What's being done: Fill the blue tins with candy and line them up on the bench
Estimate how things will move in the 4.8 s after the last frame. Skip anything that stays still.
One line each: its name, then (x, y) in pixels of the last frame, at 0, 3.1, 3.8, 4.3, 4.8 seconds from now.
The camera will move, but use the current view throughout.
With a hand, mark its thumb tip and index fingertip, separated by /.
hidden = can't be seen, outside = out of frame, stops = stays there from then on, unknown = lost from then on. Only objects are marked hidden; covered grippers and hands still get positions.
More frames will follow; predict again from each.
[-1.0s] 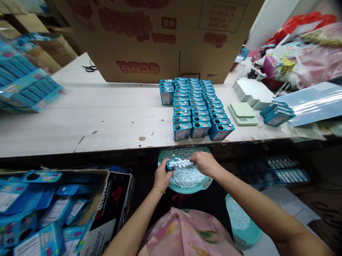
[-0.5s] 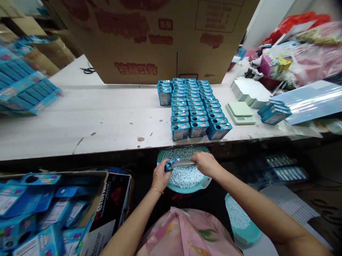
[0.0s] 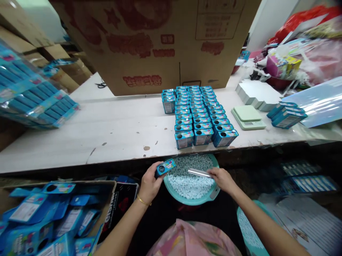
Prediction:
metal scoop: (199, 173) (191, 176) (193, 172) (190, 173) (188, 175)
blue candy tin: (165, 168) (169, 113) stops
blue candy tin: hidden (114, 212) (179, 173) (180, 174) (168, 171)
left hand: (164, 174)/(163, 163) (101, 227)/(102, 213) (182, 177)/(182, 169) (182, 177)/(182, 169) (168, 174)/(163, 168)
right hand: (212, 175)/(205, 175) (200, 180)/(195, 178) (206, 173)/(201, 174) (200, 170)/(198, 172) (193, 176)/(188, 176)

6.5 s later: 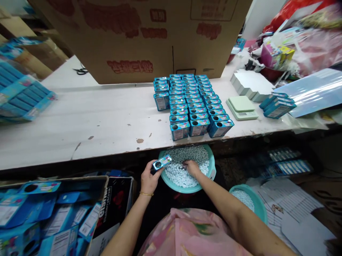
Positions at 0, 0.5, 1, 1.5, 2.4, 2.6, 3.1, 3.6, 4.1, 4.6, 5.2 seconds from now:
metal scoop: (182, 165) (186, 160) (182, 163) (183, 166) (181, 164) (182, 163) (201, 159) (202, 161) (195, 168) (188, 170) (195, 169)
blue candy tin: (161, 164) (169, 163) (173, 165) (160, 165) (170, 166) (171, 166) (159, 158) (150, 127) (162, 106) stops
left hand: (162, 168)/(158, 161) (170, 167)/(167, 160) (174, 168)/(173, 160) (162, 169)/(157, 163) (173, 169)/(171, 161) (172, 169)/(171, 161) (159, 165)/(155, 155) (152, 129)/(147, 123) (129, 120)/(113, 111) (84, 236)/(77, 221) (96, 230)/(101, 207)
right hand: (186, 165)/(183, 165) (199, 160)/(193, 160) (191, 163)/(192, 166) (190, 167)/(186, 167) (193, 161)/(191, 165) (191, 162)/(190, 164) (215, 159)/(207, 159) (214, 163)/(207, 163) (205, 171)/(200, 170) (194, 174)/(193, 173) (202, 170)/(199, 170)

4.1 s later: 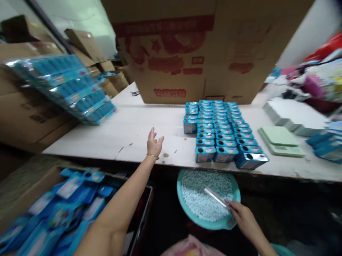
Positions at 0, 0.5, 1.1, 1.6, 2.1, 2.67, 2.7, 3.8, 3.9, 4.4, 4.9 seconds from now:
metal scoop: (217, 198) (208, 198) (216, 199) (219, 194) (223, 188) (205, 188) (206, 187) (208, 189) (209, 191) (208, 192) (206, 184)
blue candy tin: (95, 208) (95, 208) (115, 228) (117, 217) (164, 200) (183, 193) (183, 192) (199, 193) (200, 194) (189, 189) (191, 190)
left hand: (164, 136)/(154, 127) (107, 233)/(106, 215) (117, 230)/(124, 209) (114, 213)/(115, 207) (151, 205)/(148, 196) (175, 196)/(173, 187) (176, 196)/(173, 186) (194, 194)/(195, 184) (194, 194)/(195, 184) (183, 192)/(180, 184) (187, 191)/(185, 182)
right hand: (230, 207)/(223, 203) (215, 206)/(213, 204) (225, 204)/(221, 202) (221, 177)/(217, 175) (234, 193)/(230, 192) (216, 192)/(211, 190) (217, 192)/(212, 189) (219, 190)/(218, 192) (221, 190)/(220, 192) (216, 195)/(212, 193) (221, 187)/(215, 185)

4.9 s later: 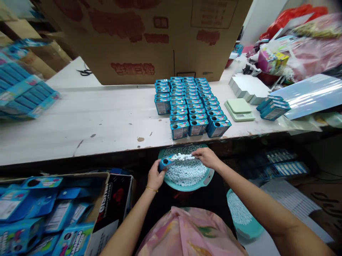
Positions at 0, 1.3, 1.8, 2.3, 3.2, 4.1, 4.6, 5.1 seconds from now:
metal scoop: (183, 157) (184, 164) (185, 157) (181, 160) (180, 161) (178, 161) (198, 156) (193, 165)
blue candy tin: (166, 164) (160, 163) (167, 162) (170, 164) (156, 163) (166, 166) (154, 152) (162, 111)
left hand: (166, 168)/(163, 160) (161, 168)/(156, 163) (167, 167)/(165, 159) (169, 169)/(170, 160) (158, 169)/(153, 163) (167, 170)/(167, 161) (154, 159)/(150, 150) (152, 118)/(146, 111)
right hand: (195, 156)/(190, 156) (188, 165)/(184, 164) (197, 157)/(191, 157) (191, 157)/(190, 159) (191, 161)/(186, 160) (188, 159)/(187, 161) (212, 156)/(205, 156) (204, 166)/(199, 166)

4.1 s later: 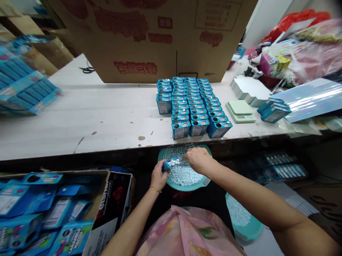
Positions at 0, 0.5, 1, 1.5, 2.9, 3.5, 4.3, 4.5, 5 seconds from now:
metal scoop: (178, 161) (199, 157) (193, 166) (189, 168) (184, 164) (190, 156) (187, 160) (187, 161) (186, 165)
blue candy tin: (167, 166) (156, 151) (164, 111) stops
blue candy tin: (74, 238) (74, 238) (74, 238) (76, 244) (161, 176) (169, 164) (175, 165) (172, 165) (164, 163)
left hand: (168, 169)/(167, 161) (155, 158)/(151, 149) (154, 117)/(149, 110) (85, 238)/(81, 225) (164, 188)/(159, 170) (169, 168)/(166, 162) (177, 169)/(174, 161) (175, 168)/(172, 161) (166, 167)/(162, 162)
right hand: (189, 159)/(188, 161) (213, 157)/(205, 157) (205, 166)/(199, 167) (197, 171)/(195, 170) (187, 165)/(183, 164) (202, 157)/(195, 156) (194, 159)/(193, 162) (199, 158)/(197, 161) (188, 166)/(185, 165)

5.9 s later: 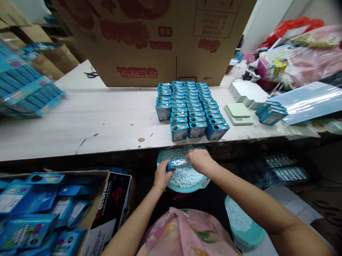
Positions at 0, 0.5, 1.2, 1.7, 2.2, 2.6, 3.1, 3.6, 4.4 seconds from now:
metal scoop: (181, 162) (191, 167) (183, 157) (180, 160) (184, 166) (182, 159) (179, 161) (195, 158) (191, 166)
blue candy tin: (172, 166) (163, 164) (165, 163) (170, 165) (160, 167) (159, 165) (168, 166) (161, 160) (159, 120)
left hand: (173, 169)/(172, 161) (165, 168)/(160, 162) (166, 167)/(163, 160) (172, 168)/(170, 161) (161, 172)/(158, 165) (160, 169)/(156, 163) (170, 168)/(168, 162) (159, 166)/(158, 158) (81, 178)/(74, 174)
right hand: (191, 160)/(189, 162) (201, 164)/(197, 166) (195, 159)/(190, 159) (189, 158)/(188, 161) (189, 167)/(185, 167) (193, 161)/(189, 160) (186, 160)/(186, 164) (208, 158)/(203, 160) (199, 170)/(198, 169)

